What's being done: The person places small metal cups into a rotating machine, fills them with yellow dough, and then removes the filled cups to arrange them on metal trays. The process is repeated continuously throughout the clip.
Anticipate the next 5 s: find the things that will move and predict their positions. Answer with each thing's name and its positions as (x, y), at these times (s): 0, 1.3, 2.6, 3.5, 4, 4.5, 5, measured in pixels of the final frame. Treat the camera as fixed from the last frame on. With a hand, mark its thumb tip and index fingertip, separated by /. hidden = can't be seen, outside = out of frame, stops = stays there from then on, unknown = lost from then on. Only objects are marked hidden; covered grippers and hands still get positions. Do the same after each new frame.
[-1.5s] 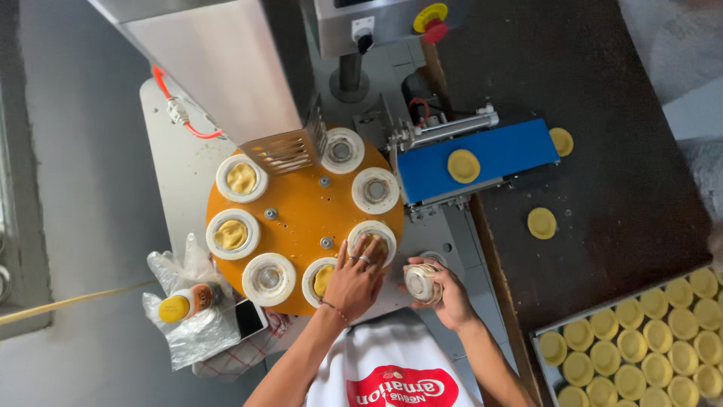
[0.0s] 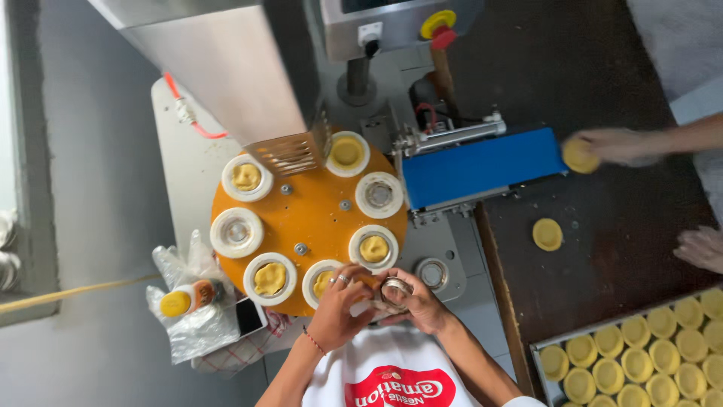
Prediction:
stack of metal tart cups: (394, 292) (396, 297) (428, 278) (393, 291) hidden hidden hidden
small stack of metal tart cups: hidden (329, 297) (360, 269) hidden hidden hidden hidden
left hand: (377, 305)/(370, 299) (331, 301)/(334, 288) (364, 280)/(359, 255) (393, 295)/(392, 285) (371, 283)/(387, 281) (379, 302)/(387, 280) outside
right hand: (386, 291)/(379, 280) (391, 304)/(389, 287) (417, 293)/(423, 266) (440, 294)/(442, 294) (425, 327)/(426, 327) (410, 338)/(416, 332) outside

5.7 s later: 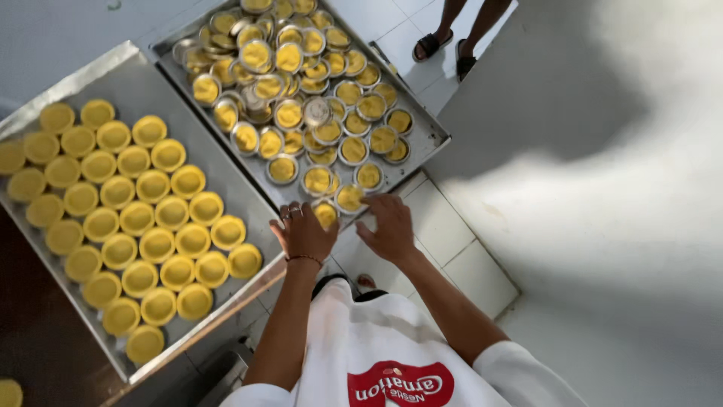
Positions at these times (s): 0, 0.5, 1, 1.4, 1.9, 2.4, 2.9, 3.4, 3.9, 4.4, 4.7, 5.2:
stack of metal tart cups with dough: hidden (311, 197) (322, 182) (329, 173) (337, 161) (344, 150) (327, 174) (309, 186) (245, 303) outside outside outside
stack of metal tart cups with dough: hidden (343, 199) (357, 180) (381, 145) (367, 185) (382, 156) (397, 127) (397, 128) (322, 191) outside outside outside
left hand: (337, 221)/(307, 209) (312, 196)/(305, 183) (336, 192)/(319, 160) (322, 210)/(322, 182) (301, 176)/(284, 156) (350, 175)/(364, 157) (342, 195)/(350, 171) (308, 183)/(298, 167) (223, 312)/(224, 287) outside outside outside
right hand: (359, 223)/(362, 201) (350, 197)/(348, 189) (347, 193)/(366, 163) (377, 166)/(385, 125) (362, 202)/(360, 171) (388, 174)/(369, 154) (392, 141)/(392, 112) (394, 144)/(395, 114) (325, 181)/(301, 182) outside outside outside

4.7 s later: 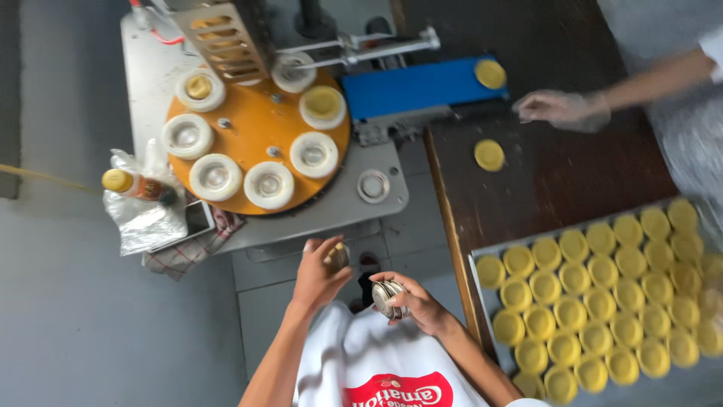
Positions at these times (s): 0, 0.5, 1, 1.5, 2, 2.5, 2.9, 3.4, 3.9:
stack of metal tart cups with dough: (337, 257) (341, 211) (248, 230) (209, 173) (190, 150) (177, 119) (185, 135) hidden hidden
stack of metal tart cups with dough: (387, 298) (393, 228) (315, 220) (263, 184) (279, 178) (305, 163) (299, 166) (306, 157) (329, 171)
left hand: (347, 271)/(342, 238) (351, 227)/(339, 193) (239, 223)/(258, 211) (217, 186)/(207, 156) (210, 154)/(192, 137) (198, 116)/(172, 97) (205, 148)/(201, 141) (288, 195)/(285, 175) (302, 174)/(293, 160)
right hand: (393, 301)/(373, 280) (394, 227)/(380, 213) (319, 217)/(303, 208) (258, 197)/(256, 164) (266, 187)/(273, 161) (288, 167)/(303, 145) (279, 171)/(296, 150) (292, 160)/(303, 137) (315, 168)/(333, 149)

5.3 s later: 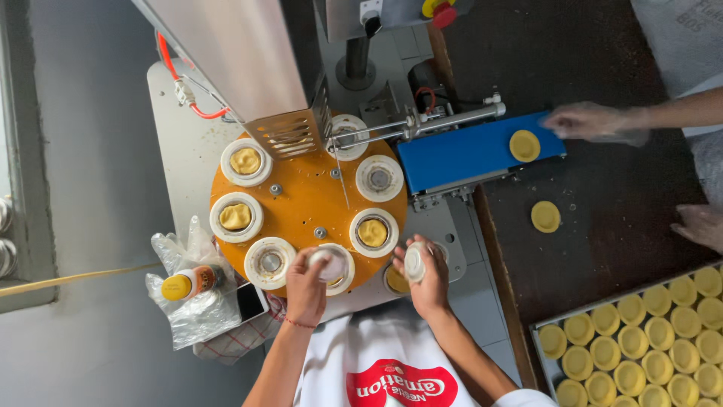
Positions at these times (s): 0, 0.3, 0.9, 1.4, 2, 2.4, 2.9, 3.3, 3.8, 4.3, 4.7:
stack of metal tart cups with dough: (415, 262) (413, 281) (422, 279) (413, 286) (401, 296) (401, 281) (404, 277) (410, 286) (403, 285) (356, 286) (347, 277)
metal tart cup with dough: hidden hidden hidden hidden (368, 296) (359, 288) (352, 280) (355, 268) (377, 231) stops
metal tart cup with dough: (328, 266) (348, 301) (374, 231) (377, 228) hidden hidden hidden hidden hidden hidden hidden
left hand: (329, 257)/(319, 251) (351, 307)/(346, 259) (378, 253)/(390, 241) (390, 272)/(396, 250) (372, 298)/(374, 291) (363, 287)/(358, 264) (363, 285)/(358, 270) (354, 281)/(341, 251) (392, 277)/(389, 248) (366, 288)/(358, 285) (354, 277)/(363, 265)
right hand: (423, 247)/(416, 238) (410, 267)/(407, 261) (421, 263)/(419, 257) (412, 268)/(407, 264) (394, 297)/(393, 285) (393, 292)/(400, 267) (402, 291)/(406, 271) (407, 290)/(412, 269) (416, 281)/(410, 280) (396, 298)/(398, 264) (393, 312)/(396, 278)

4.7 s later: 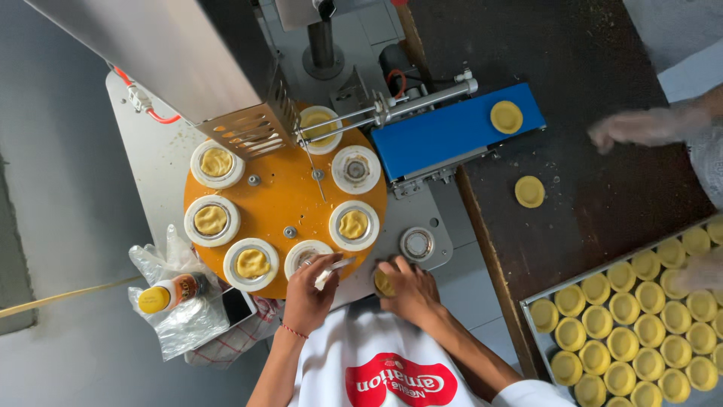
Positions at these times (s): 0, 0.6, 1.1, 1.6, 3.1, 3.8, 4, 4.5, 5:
metal tart cup with dough: (385, 279) (400, 271) (386, 271) (384, 275) (399, 263) hidden hidden hidden hidden
left hand: (336, 272)/(344, 259) (381, 263)/(372, 236) (365, 277)/(378, 261) (365, 284)/(378, 268) (387, 297)/(388, 264) (416, 287)/(426, 250) (434, 306)/(427, 302) outside outside
right hand: (381, 302)/(382, 268) (386, 296)/(398, 246) (401, 276)/(398, 272) (395, 278)/(396, 272) (411, 262)/(412, 263) (432, 276)/(435, 266) (449, 314)/(449, 317) outside outside

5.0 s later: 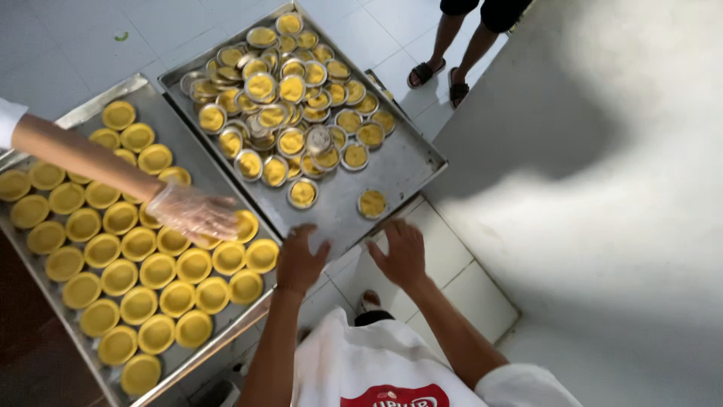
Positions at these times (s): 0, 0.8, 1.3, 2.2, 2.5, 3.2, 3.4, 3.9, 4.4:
stack of metal tart cups with dough: hidden hidden hidden (300, 202) (297, 204) (276, 181) (290, 212) (297, 219) (256, 170)
stack of metal tart cups with dough: hidden hidden hidden (393, 149) (369, 138) (388, 175) (352, 157) (365, 158) (344, 155)
left hand: (329, 241)/(315, 226) (308, 161)/(298, 147) (307, 143)/(304, 118) (324, 211)/(311, 185) (311, 214)/(315, 191) (292, 197)/(287, 167) (300, 218)/(292, 189) (305, 233)/(308, 205) (283, 187)/(263, 158)
right hand: (368, 243)/(380, 226) (354, 143)/(354, 116) (349, 163)/(348, 137) (385, 168)/(387, 137) (363, 148)/(364, 128) (388, 191)/(385, 154) (366, 181)/(342, 152) (362, 174)/(356, 137) (328, 171)/(344, 147)

